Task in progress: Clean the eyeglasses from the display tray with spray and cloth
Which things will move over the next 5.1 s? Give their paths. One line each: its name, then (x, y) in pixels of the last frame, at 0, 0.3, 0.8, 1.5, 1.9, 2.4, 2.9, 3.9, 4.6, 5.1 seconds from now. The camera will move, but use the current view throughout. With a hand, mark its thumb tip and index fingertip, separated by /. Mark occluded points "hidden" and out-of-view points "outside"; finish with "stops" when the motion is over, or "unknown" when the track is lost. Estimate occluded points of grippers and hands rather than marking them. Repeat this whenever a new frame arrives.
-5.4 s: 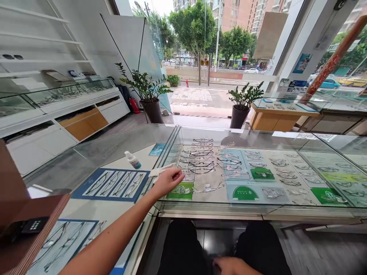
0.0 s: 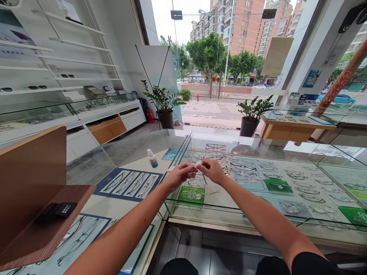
thin-framed eyeglasses: (196, 170) (195, 175) (199, 166) (203, 161) (207, 160) (207, 160) (204, 164) (201, 173) (204, 171) (204, 170)
small white spray bottle with blue label: (153, 159) (153, 159) (153, 159) (153, 159) (153, 159) (153, 158) (173, 161) (185, 167) (189, 172) (156, 155)
left hand: (194, 167)/(191, 169) (196, 168)/(194, 171) (198, 164)/(197, 166) (200, 164)/(203, 159) (185, 159)/(180, 147) (161, 157)/(153, 154) (167, 145)/(174, 164) (187, 157)/(187, 173) (198, 167)/(189, 180) (163, 154)/(160, 155)
right hand: (196, 165)/(203, 171) (210, 151)/(207, 164) (193, 172)/(194, 166) (199, 165)/(196, 160) (203, 162)/(199, 157) (203, 161)/(199, 158) (203, 160)/(200, 167) (199, 167)/(193, 175) (203, 161)/(196, 167) (204, 160)/(196, 166)

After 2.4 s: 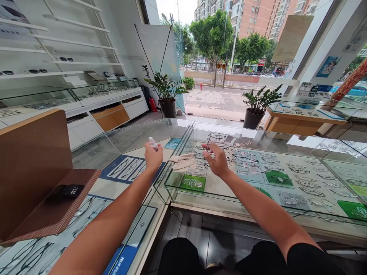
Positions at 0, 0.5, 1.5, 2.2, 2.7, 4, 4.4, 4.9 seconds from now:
thin-framed eyeglasses: (208, 150) (205, 154) (201, 163) (204, 161) (205, 160) (199, 162) stops
small white spray bottle with blue label: (154, 147) (173, 149) (185, 156) (190, 161) (157, 144) (149, 147) stops
beige cleaning cloth: (182, 162) (182, 162) (182, 162) (182, 162) (182, 162) (188, 155) (188, 154) (194, 151)
left hand: (162, 146)/(154, 143) (168, 133)/(175, 152) (189, 146)/(188, 163) (199, 157)/(190, 169) (164, 143)/(161, 143) (185, 148)/(191, 147) (190, 148)/(184, 152) (196, 147)/(198, 152)
right hand: (204, 152)/(201, 148) (204, 150)/(201, 157) (200, 157)/(194, 164) (204, 151)/(197, 157) (205, 150)/(197, 156) (199, 157)/(194, 164) (197, 160)/(194, 169) (198, 160)/(195, 170)

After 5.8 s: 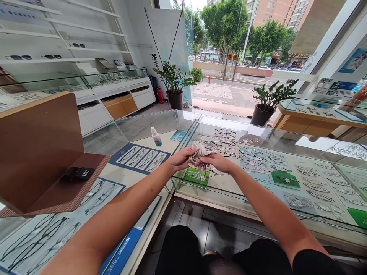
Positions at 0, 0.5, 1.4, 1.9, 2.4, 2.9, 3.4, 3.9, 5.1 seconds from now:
thin-framed eyeglasses: (202, 163) (201, 166) (202, 165) (202, 165) (202, 166) (202, 164) (204, 158) (206, 154) (212, 148)
beige cleaning cloth: (201, 153) (201, 155) (202, 156) (202, 156) (202, 157) (201, 154) (202, 147) (201, 143) (208, 151)
left hand: (198, 150)/(203, 157) (199, 152)/(204, 158) (199, 159)/(203, 158) (199, 162)/(205, 158) (199, 160)/(204, 160) (198, 156)/(203, 157) (202, 147)/(206, 149) (201, 135)/(203, 142) (213, 151)/(214, 151)
right hand: (198, 160)/(196, 168) (197, 166)/(198, 172) (198, 168)/(199, 172) (199, 169)/(200, 172) (199, 170)/(201, 174) (198, 166)/(198, 171) (203, 157)/(199, 163) (206, 152)/(201, 160) (212, 141)/(203, 140)

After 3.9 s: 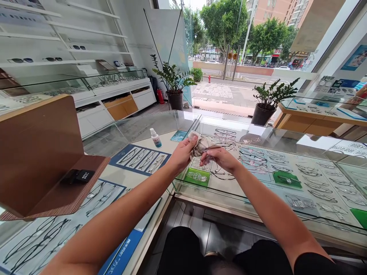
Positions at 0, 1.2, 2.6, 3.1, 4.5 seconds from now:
thin-framed eyeglasses: (205, 155) (212, 149) (208, 151) (208, 152) (210, 154)
beige cleaning cloth: (200, 144) (207, 152) (208, 156) stops
left hand: (200, 137)/(203, 143) (213, 152)/(213, 152) (209, 150)/(210, 151) (207, 144)/(209, 149) (210, 149)/(208, 153)
right hand: (205, 153)/(200, 161) (212, 142)/(203, 141) (213, 143)/(201, 141) (210, 146)/(198, 144) (206, 151)/(197, 142)

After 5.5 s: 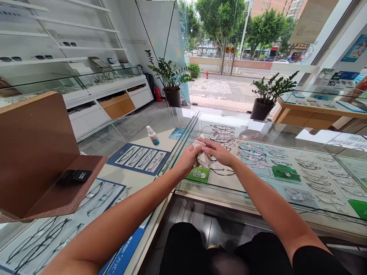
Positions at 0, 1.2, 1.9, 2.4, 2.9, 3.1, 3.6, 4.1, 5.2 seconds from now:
thin-framed eyeglasses: (206, 151) (206, 152) (207, 156) (207, 152) (210, 150) (213, 149) (215, 148) (210, 148) (205, 150)
left hand: (206, 144)/(205, 148) (205, 144)/(207, 147) (207, 148)/(207, 150) (208, 149)/(208, 147) (206, 145)/(209, 147) (201, 140)/(202, 142) (196, 146)/(192, 148) (203, 150)/(205, 139) unknown
right hand: (201, 149)/(194, 140) (200, 152)/(194, 141) (199, 159)/(197, 144) (201, 150)/(197, 142) (207, 140)/(203, 141) (211, 136)/(207, 138) (215, 136)/(210, 141) (212, 140)/(208, 148) (205, 149)/(203, 154)

